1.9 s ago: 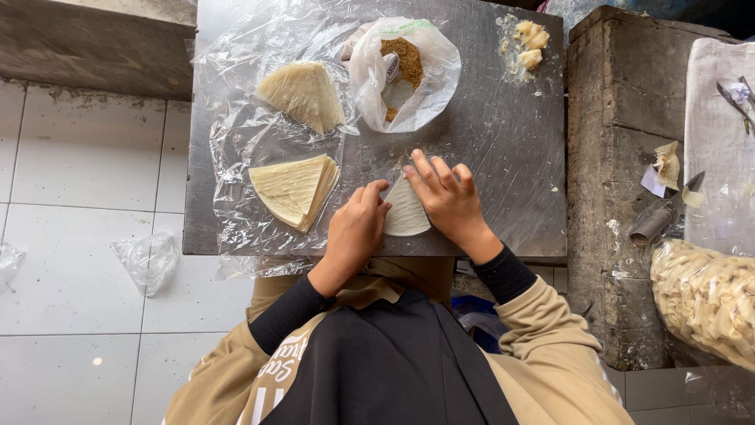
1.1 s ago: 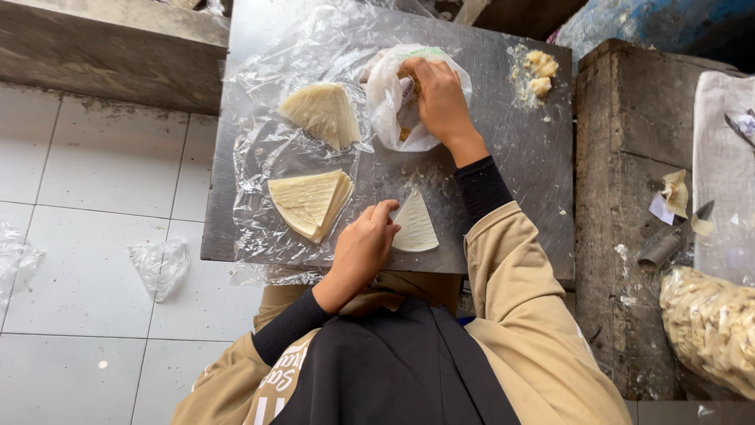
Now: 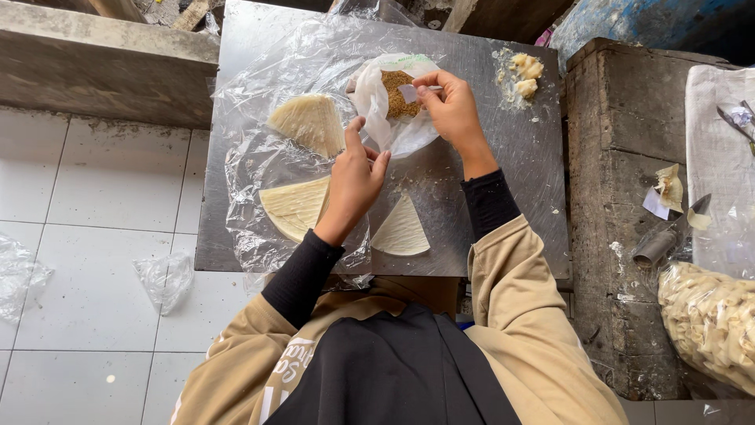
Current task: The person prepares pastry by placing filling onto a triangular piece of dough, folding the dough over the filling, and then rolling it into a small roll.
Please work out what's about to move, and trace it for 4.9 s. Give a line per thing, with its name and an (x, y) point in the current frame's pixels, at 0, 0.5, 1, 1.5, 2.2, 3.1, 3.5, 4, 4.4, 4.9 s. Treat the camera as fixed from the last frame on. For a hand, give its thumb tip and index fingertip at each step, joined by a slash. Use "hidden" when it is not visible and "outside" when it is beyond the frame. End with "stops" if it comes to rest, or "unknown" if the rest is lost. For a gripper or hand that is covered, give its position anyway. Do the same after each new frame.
small white paper scoop: (408, 93) (405, 102) (401, 101) (433, 151) (410, 219) (411, 125) stops
left hand: (386, 154)/(362, 118) (388, 232)/(373, 190) (390, 240)/(378, 198) (384, 247)/(374, 205) (383, 239)/(385, 209) (401, 246)/(406, 222) (403, 253)/(409, 228) (395, 259)/(405, 226) (401, 247)/(404, 224) (395, 231)/(399, 206)
right hand: (418, 91)/(415, 86) (408, 96)/(413, 83) (409, 94)/(415, 83) (447, 148)/(452, 132) (420, 220)/(409, 201) (433, 243)/(430, 229) (412, 243)/(418, 222) (410, 259)/(417, 218) (408, 249)/(411, 219) (408, 228)/(411, 203)

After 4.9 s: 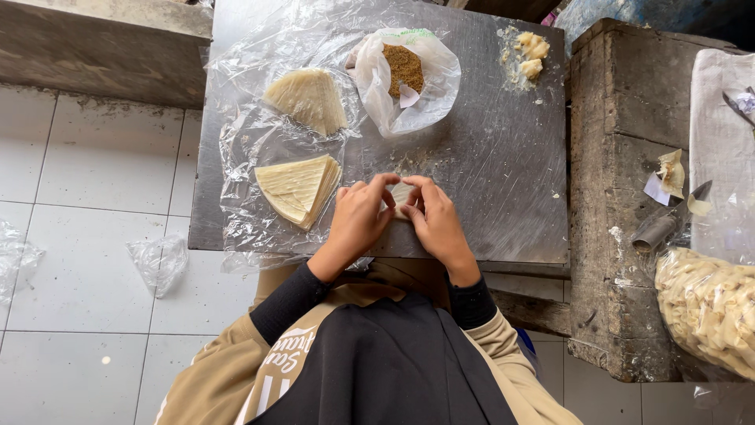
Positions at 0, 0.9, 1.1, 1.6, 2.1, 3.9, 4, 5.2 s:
triangular pastry wrapper: hidden hidden hidden hidden hidden (407, 204) (403, 203) (337, 205)
left hand: (391, 207)/(395, 181) (393, 201)/(393, 182) (393, 199)/(396, 179) (393, 204)/(393, 186) (395, 213)/(398, 194) (399, 198)/(401, 174) (387, 205)/(390, 182) (326, 207)/(323, 176)

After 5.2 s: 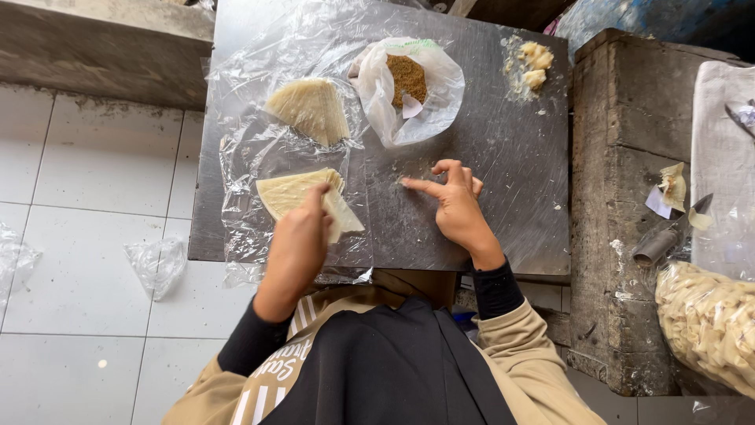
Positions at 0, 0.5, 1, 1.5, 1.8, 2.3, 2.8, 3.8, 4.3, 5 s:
triangular pastry wrapper: (340, 215) (404, 195) (406, 195) (406, 197) (405, 195) (403, 195) (404, 193) (404, 198) (395, 201) (409, 194)
small white paper scoop: (410, 106) (410, 106) (410, 106) (410, 106) (410, 106) (408, 100) (412, 85) (416, 183) (397, 190) (407, 88)
left hand: (328, 216)/(326, 185) (389, 200)/(388, 176) (394, 199)/(393, 180) (391, 201)/(392, 181) (390, 202)/(391, 183) (386, 202)/(388, 184) (389, 202)/(388, 182) (384, 206)/(381, 177) (387, 203)/(378, 174) (398, 197)/(395, 170)
right hand: (447, 198)/(406, 184) (457, 192)/(425, 169) (448, 179)/(422, 158) (428, 189)/(407, 171) (454, 163)/(429, 149) (414, 102)/(402, 69) (425, 69)/(422, 44) (423, 168)/(424, 147) (402, 193)/(400, 177) (447, 129)/(447, 108)

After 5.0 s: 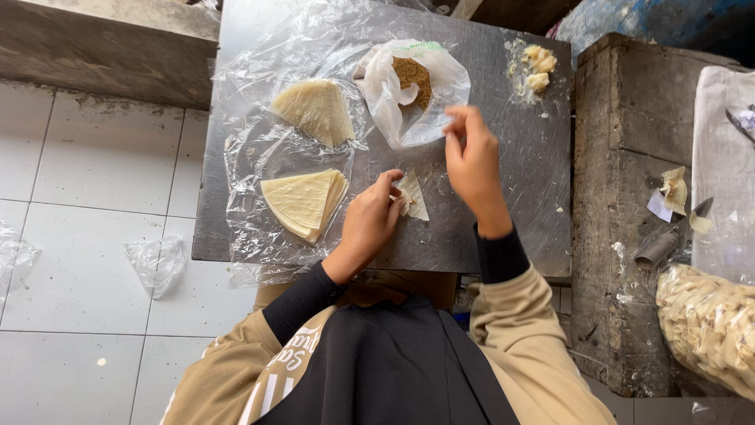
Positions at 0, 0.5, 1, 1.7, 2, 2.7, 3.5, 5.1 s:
triangular pastry wrapper: (412, 197) (413, 194) (412, 197) (414, 183) (412, 180) (407, 182) (408, 194) hidden
left hand: (401, 200)/(398, 173) (406, 200)/(407, 177) (404, 211)/(410, 182) (404, 198)/(409, 175) (404, 187)/(405, 168) (405, 178)/(399, 156) (407, 189)/(395, 156) (418, 204)/(412, 170)
right hand: (449, 132)/(450, 112) (422, 208)/(427, 189) (416, 199)/(422, 175) (415, 191)/(421, 163) (414, 192)/(421, 166) (412, 181)/(430, 147) (411, 190)/(429, 157) outside

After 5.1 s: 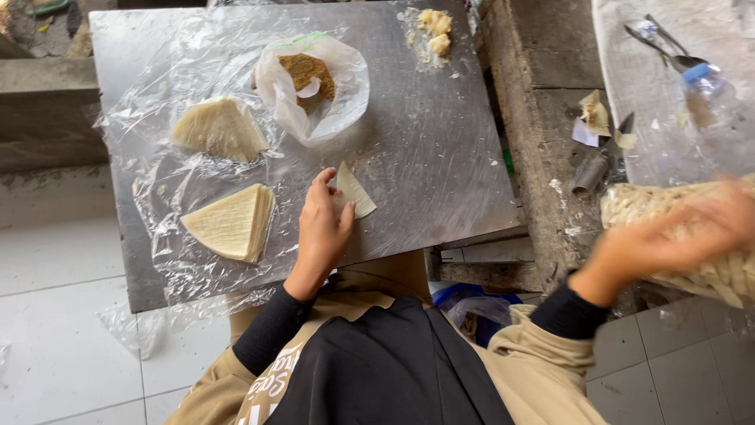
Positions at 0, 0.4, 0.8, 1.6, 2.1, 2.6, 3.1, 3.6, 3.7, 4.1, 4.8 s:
small white paper scoop: (309, 87) (309, 87) (309, 87) (309, 87) (309, 87) (313, 98) (306, 83) (324, 88) (329, 93) (349, 186) (314, 93)
left hand: (349, 202)/(331, 170) (334, 203)/(327, 179) (330, 204)/(319, 179) (331, 207)/(320, 181) stops
right hand: (702, 198)/(698, 200) (458, 71)/(441, 54) (428, 123)/(407, 111) (373, 170)/(353, 164) (372, 162)/(358, 158) (317, 90)/(307, 59) (316, 58)/(305, 40) (333, 76)/(334, 50) (338, 80)/(339, 54) (357, 175)/(356, 154) (326, 73)/(321, 56)

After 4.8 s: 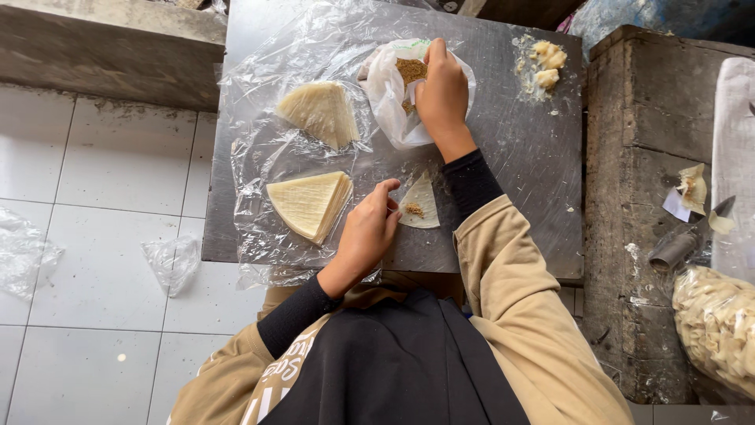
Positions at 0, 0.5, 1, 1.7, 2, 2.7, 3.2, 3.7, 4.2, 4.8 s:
triangular pastry wrapper: (418, 205) (418, 205) (417, 206) (422, 206) (424, 205) (429, 203) (421, 203) (425, 195) stops
small white paper scoop: (414, 94) (414, 102) (436, 183) (435, 107) (417, 103) stops
left hand: (398, 212)/(395, 183) (399, 213)/(395, 184) (397, 211)/(395, 182) (410, 206)/(404, 175) (413, 206)/(408, 177) (419, 211)/(420, 182) (412, 220)/(418, 183) (412, 204)/(418, 181) (416, 206)/(421, 179) (415, 197)/(422, 176)
right hand: (428, 77)/(431, 61) (423, 92)/(432, 75) (447, 170)/(454, 155) (453, 91)/(458, 81) (440, 105)/(443, 80) (442, 215)/(442, 201) (424, 207)/(427, 190) (425, 210)/(435, 179) (429, 205)/(442, 175) (426, 201)/(437, 172)

